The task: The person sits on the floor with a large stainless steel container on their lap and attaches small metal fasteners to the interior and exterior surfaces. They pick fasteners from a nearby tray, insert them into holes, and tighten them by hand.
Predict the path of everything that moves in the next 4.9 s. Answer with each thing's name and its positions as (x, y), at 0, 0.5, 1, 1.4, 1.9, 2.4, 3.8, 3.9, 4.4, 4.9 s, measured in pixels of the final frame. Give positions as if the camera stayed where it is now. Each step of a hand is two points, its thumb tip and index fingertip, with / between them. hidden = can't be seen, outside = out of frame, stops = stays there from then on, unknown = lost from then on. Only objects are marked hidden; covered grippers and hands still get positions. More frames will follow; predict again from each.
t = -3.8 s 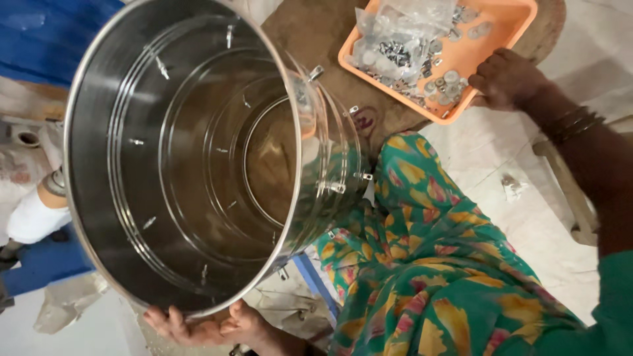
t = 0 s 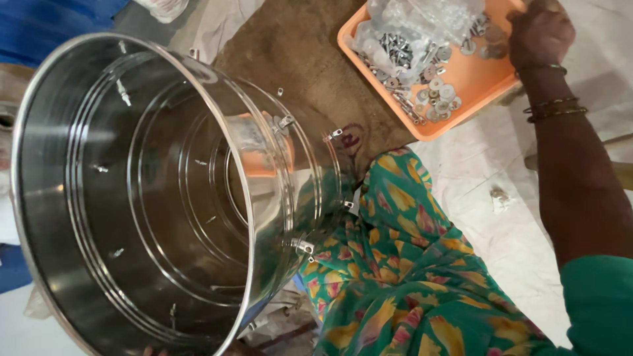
large stainless steel drum: hidden (183, 197) (172, 211) (152, 239) (138, 240) (142, 208) (167, 296) (157, 300) outside (148, 276)
orange plastic tray of fasteners: (435, 54) (443, 52) (430, 67) (424, 53) stops
right hand: (515, 23)/(529, 23) (517, 36)/(533, 32) (502, 87)/(537, 61) (445, 160)/(461, 137) (371, 185)/(368, 173) (498, 71)/(491, 58) (323, 113)/(316, 124) (314, 123)/(306, 135) (271, 190)/(284, 207) (341, 160)/(358, 176)

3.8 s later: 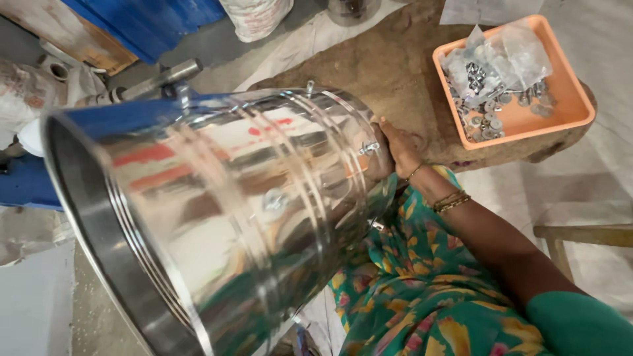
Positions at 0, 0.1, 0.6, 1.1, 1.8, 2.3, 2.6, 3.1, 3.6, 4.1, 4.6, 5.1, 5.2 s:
large stainless steel drum: (223, 208) (217, 206) (167, 283) (238, 167) (281, 135) (274, 140) (259, 142) (265, 149) (271, 141) (298, 134) (269, 145) (260, 148) (261, 148)
left hand: (192, 337)/(174, 333) (183, 345)/(170, 340) outside (139, 313)/(169, 302) (160, 216)/(176, 222) (152, 217)/(169, 218) (146, 216)/(164, 213) (202, 179)/(186, 166) (194, 183)/(196, 181) (214, 150)/(191, 136) (198, 158)/(173, 140) (202, 167)/(189, 147) (205, 173)/(193, 152)
right hand: (383, 119)/(372, 128) (375, 122)/(363, 132) (331, 156)/(335, 174) (419, 118)/(421, 142) (480, 112)/(475, 102) unknown

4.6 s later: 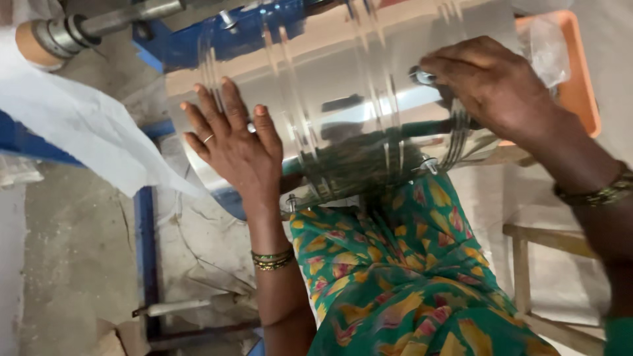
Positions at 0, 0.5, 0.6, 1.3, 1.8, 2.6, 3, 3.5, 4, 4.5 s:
large stainless steel drum: (341, 99) (334, 101) (338, 100) (337, 110) (330, 112) (324, 101) (330, 99) (341, 93) (345, 82) (341, 68)
left hand: (257, 104)/(225, 77) (262, 116)/(245, 89) (266, 123)/(249, 96) (273, 143)/(256, 114) (266, 122)/(249, 94) (257, 95)/(240, 68) (255, 94)/(238, 68) (305, 99)/(269, 74) (446, 67)/(429, 47) (448, 50)/(427, 45)
right hand: (437, 80)/(424, 60) (465, 78)/(432, 59) (465, 92)/(439, 68) (449, 129)/(454, 94) (445, 87)/(452, 79) (447, 66)/(458, 55) unknown

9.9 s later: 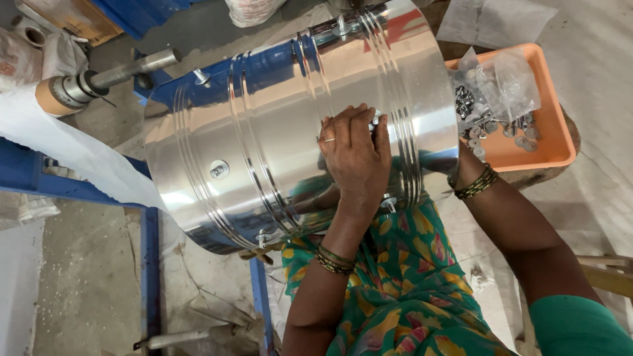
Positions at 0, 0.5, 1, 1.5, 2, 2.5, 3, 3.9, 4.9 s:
large stainless steel drum: hidden (306, 128) (295, 134) (301, 145) (312, 137) (319, 131) (324, 136) (326, 150) (322, 146)

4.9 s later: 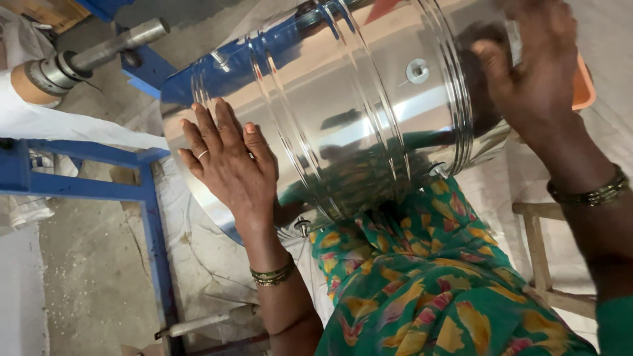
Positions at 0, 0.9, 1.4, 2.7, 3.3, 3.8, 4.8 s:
large stainless steel drum: (336, 111) (334, 109) (332, 109) (332, 109) (331, 116) (331, 112) (330, 123)
right hand: (477, 50)/(492, 25) (448, 73)/(419, 63) (407, 92)/(419, 77) (410, 87)/(412, 77) (402, 46)/(430, 59) (409, 66)/(428, 69) (493, 85)/(503, 87)

